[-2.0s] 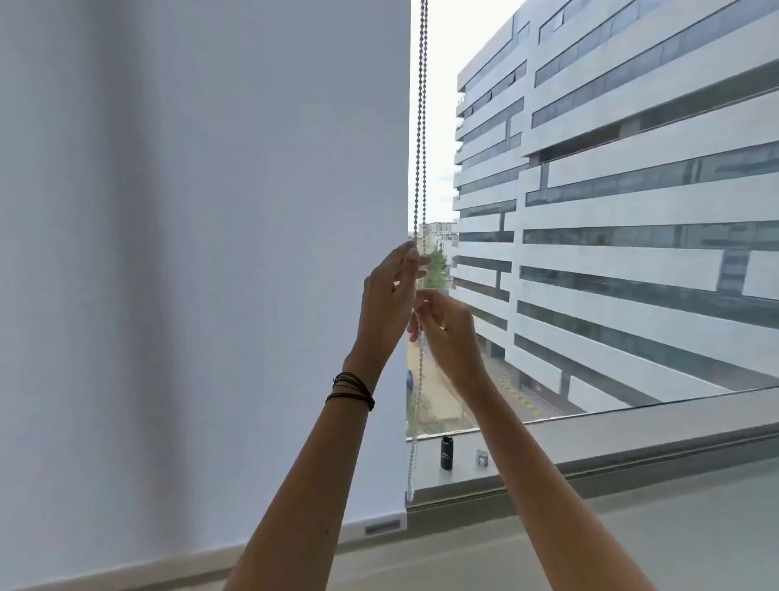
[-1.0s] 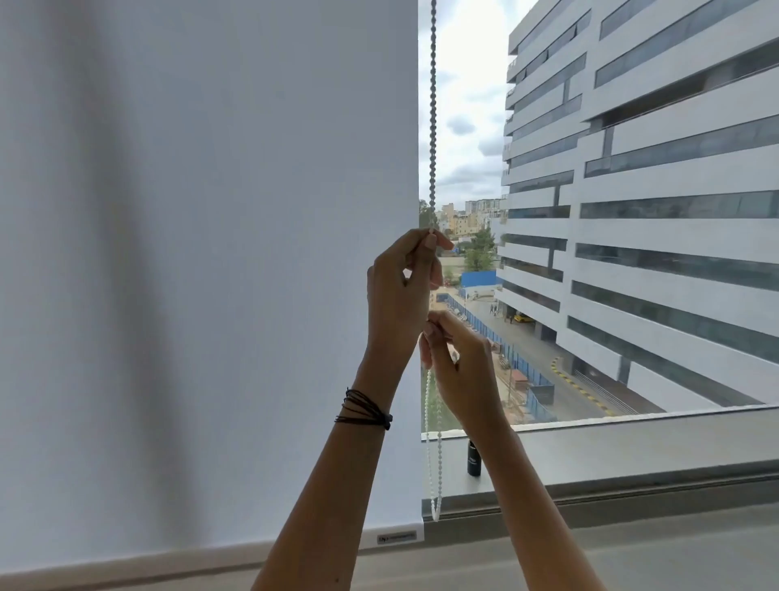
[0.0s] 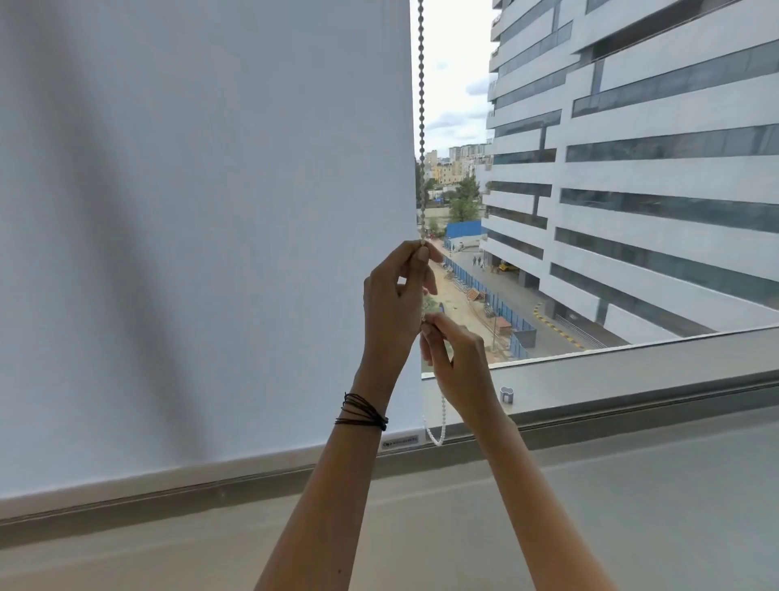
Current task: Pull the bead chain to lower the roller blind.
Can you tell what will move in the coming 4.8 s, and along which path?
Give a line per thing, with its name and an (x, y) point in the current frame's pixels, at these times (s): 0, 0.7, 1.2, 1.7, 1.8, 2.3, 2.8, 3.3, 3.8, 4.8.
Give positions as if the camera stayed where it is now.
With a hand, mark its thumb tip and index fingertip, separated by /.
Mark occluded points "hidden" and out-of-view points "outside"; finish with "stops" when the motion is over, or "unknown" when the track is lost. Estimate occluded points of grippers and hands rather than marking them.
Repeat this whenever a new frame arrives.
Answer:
white bead chain: (422, 229) (426, 265) (434, 279) (436, 287) (436, 288) (441, 276) (445, 255) (418, 257) (416, 265) (444, 257)
white roller blind: (209, 238) (204, 246) (221, 254) (221, 255) (219, 255) (205, 245) (138, 235) (138, 235) (138, 235) (160, 217)
left hand: (418, 247)/(439, 261) (420, 314)/(438, 329) (432, 347)/(450, 360) (435, 391)/(452, 406) (434, 400)/(449, 414) (443, 410)/(459, 423) (456, 390)/(468, 382) (430, 299)/(449, 284) (420, 296)/(445, 314) (443, 309)/(459, 311)
right hand: (428, 319)/(416, 331) (431, 376)/(420, 389) (441, 410)/(431, 416) (445, 452)/(436, 459) (445, 459)/(436, 467) (453, 440)/(438, 440) (465, 279)/(446, 263) (415, 178)/(425, 141) (426, 142)/(407, 126) (438, 171)/(417, 197)

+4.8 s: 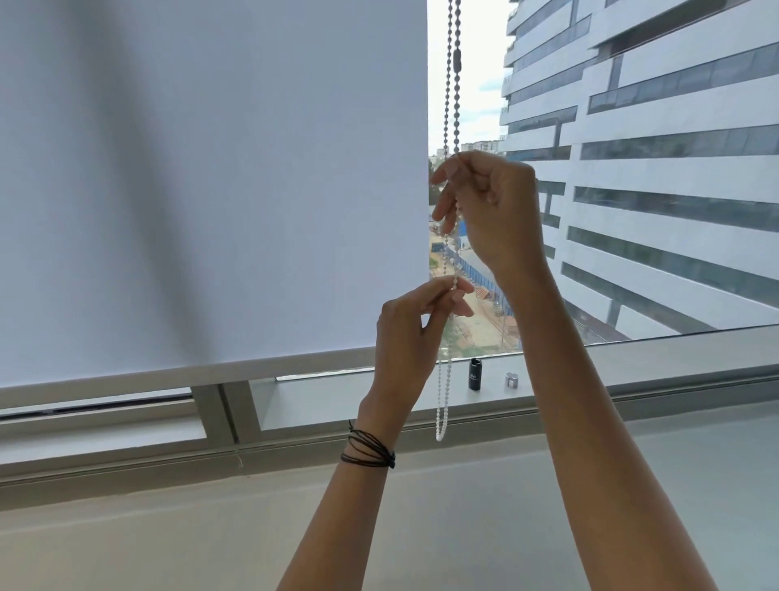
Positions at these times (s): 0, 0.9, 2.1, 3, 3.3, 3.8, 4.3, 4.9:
white bead chain: (455, 238) (458, 253) (446, 284) (444, 285) (449, 275) (463, 184) (444, 187) (425, 133)
white roller blind: (214, 190) (226, 194) (239, 203) (234, 180) (234, 180) (234, 180) (165, 101) (140, 88)
left hand: (453, 286)/(468, 288) (451, 312)/(464, 316) (440, 398)/(445, 398) (422, 350)/(436, 341) (453, 243)/(464, 225) (451, 144)/(482, 159) (430, 145)/(456, 172) (411, 151)/(438, 174)
right hand: (452, 157)/(432, 181) (454, 207)/(437, 225) (445, 330)/(434, 344) (447, 389)/(437, 402) (451, 395)/(441, 409) (473, 332)/(452, 343) (495, 68)/(457, 76) outside

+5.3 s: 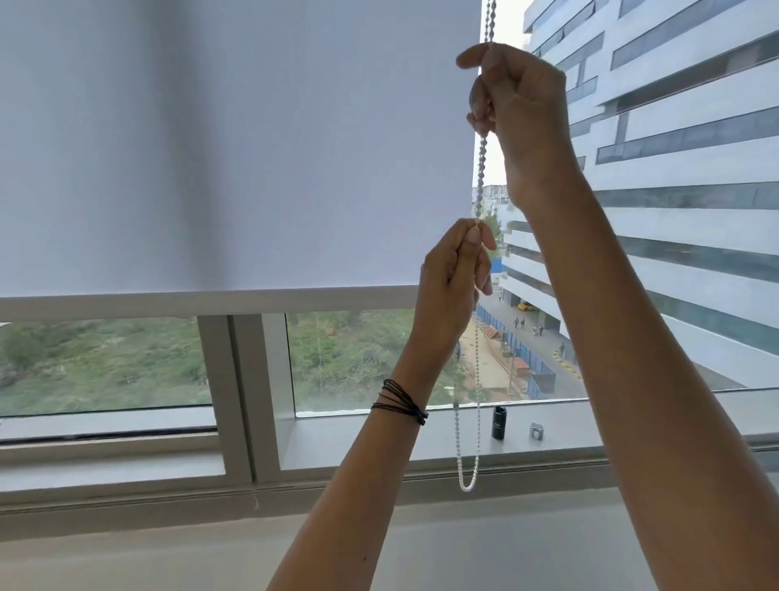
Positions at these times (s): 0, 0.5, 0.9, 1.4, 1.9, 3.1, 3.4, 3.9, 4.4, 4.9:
white bead chain: (478, 217) (485, 247) (475, 267) (468, 284) (475, 292) (432, 270) (446, 204) (450, 216) (449, 198) (458, 195)
white roller blind: (235, 156) (249, 151) (258, 149) (261, 144) (268, 134) (266, 99) (266, 99) (216, 23) (201, 16) (214, 27)
left hand: (469, 229)/(493, 252) (474, 286)/(496, 304) (465, 315)/(485, 334) (458, 356)/(477, 374) (460, 418)/(474, 439) (429, 243)/(463, 242) (441, 90)/(468, 80) (461, 148)/(483, 161) (443, 163)/(460, 181) (452, 178)/(471, 193)
right hand: (488, 63)/(456, 71) (490, 146)/(463, 158) (478, 192)/(453, 203) (470, 250)/(448, 259) (472, 330)/(456, 340) (441, 345)/(432, 333) (448, 292)/(429, 290) (520, 134)/(495, 149) outside outside

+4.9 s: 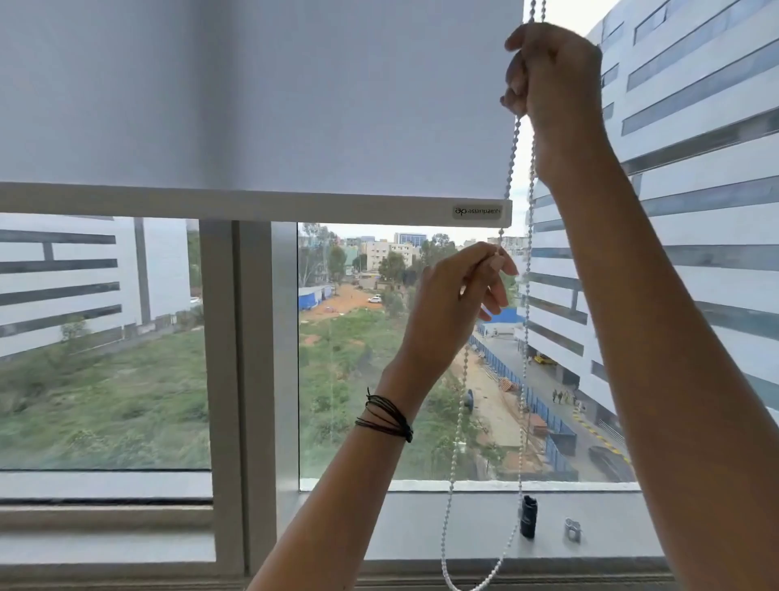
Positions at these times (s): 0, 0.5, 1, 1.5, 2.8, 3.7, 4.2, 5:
white bead chain: (493, 274) (521, 280) (504, 294) (495, 298) (507, 318) (497, 311) (488, 322) (481, 335)
white roller blind: (257, 110) (273, 91) (286, 82) (289, 72) (431, 80) hidden hidden hidden
left hand: (487, 257)/(509, 273) (505, 324)/(524, 338) (487, 384)/(500, 401) (468, 436)/(491, 446) (503, 227)/(522, 231) (495, 322)/(512, 336) (480, 410)/(494, 423) (466, 411)/(483, 429)
right hand: (527, 60)/(499, 54) (535, 137)/(514, 151) (507, 227)/(489, 242) (493, 292)/(480, 304) (494, 333)/(487, 359) (490, 415)/(488, 441) (480, 489)/(471, 506) (489, 251)/(474, 245)

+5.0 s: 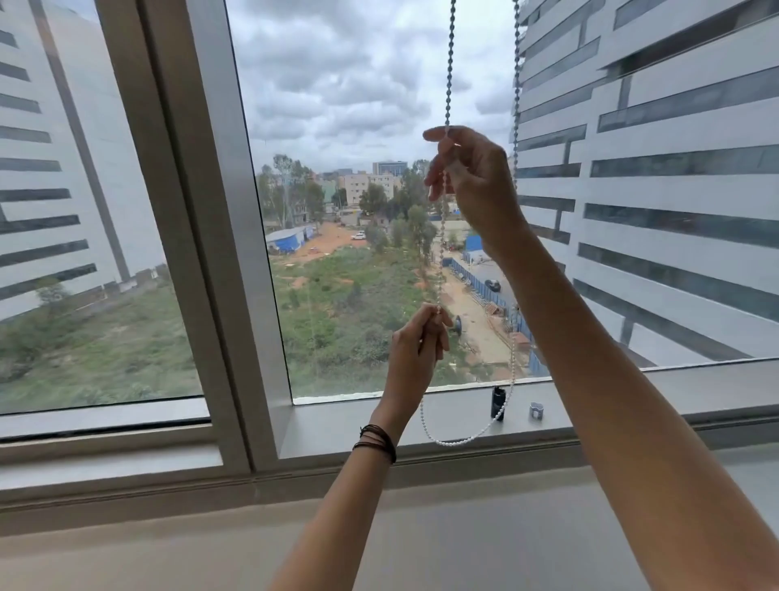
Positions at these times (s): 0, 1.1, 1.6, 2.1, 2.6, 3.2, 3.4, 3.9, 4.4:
white bead chain: (442, 238) (458, 246) (456, 252) (456, 244) (455, 241) (442, 240) (443, 239) (447, 251) (451, 242)
left hand: (432, 313)/(448, 327) (444, 390)/(456, 402) (445, 402)/(457, 405) (442, 196)/(448, 190) (453, 158)/(468, 173) (435, 220)/(449, 237) (434, 243)/(449, 257) (440, 302)/(453, 315) (442, 328)/(451, 340)
right hand: (444, 147)/(429, 143) (456, 267)/(440, 273) (453, 305)/(441, 315) (454, 309)/(441, 318) (448, 313)/(435, 321) (436, 353)/(423, 361) (434, 368)/(422, 377) (437, 405)/(431, 418) (464, 376)/(443, 364)

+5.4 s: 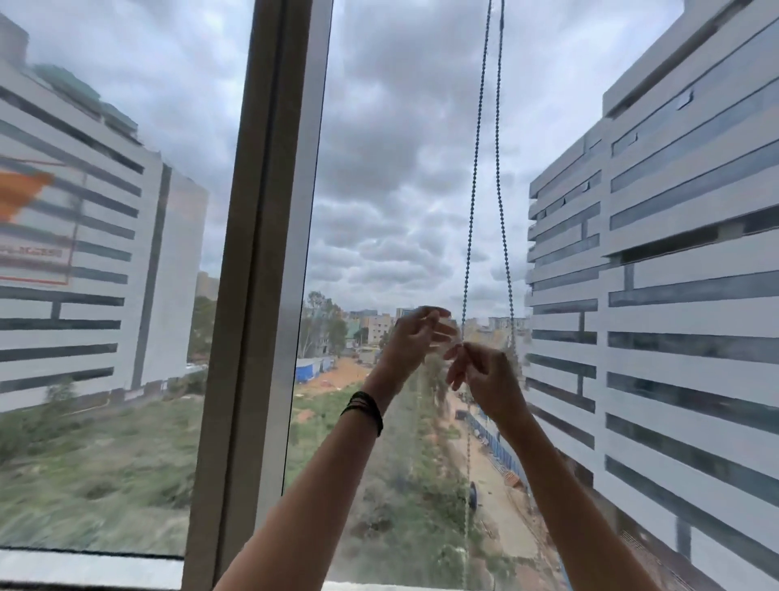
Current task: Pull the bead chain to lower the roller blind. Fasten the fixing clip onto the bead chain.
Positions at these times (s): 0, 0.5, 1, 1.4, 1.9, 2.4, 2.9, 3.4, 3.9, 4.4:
white bead chain: (466, 299) (464, 281) (462, 321) (457, 362) (461, 390) (471, 417) (479, 451) (487, 475) (487, 485) (469, 492)
left hand: (433, 323)/(443, 324) (449, 290)/(474, 288) (454, 309)/(471, 314) (445, 347)/(469, 343) (453, 372)/(471, 376) (455, 423)/(480, 424) (465, 487)/(485, 496) (489, 563)/(490, 563) outside outside
right hand: (464, 358)/(447, 361) (459, 362)/(440, 367) (457, 386)/(440, 393) (458, 425)/(438, 426) (459, 450)/(442, 457) (468, 509)/(449, 517) (476, 586)/outside outside outside outside

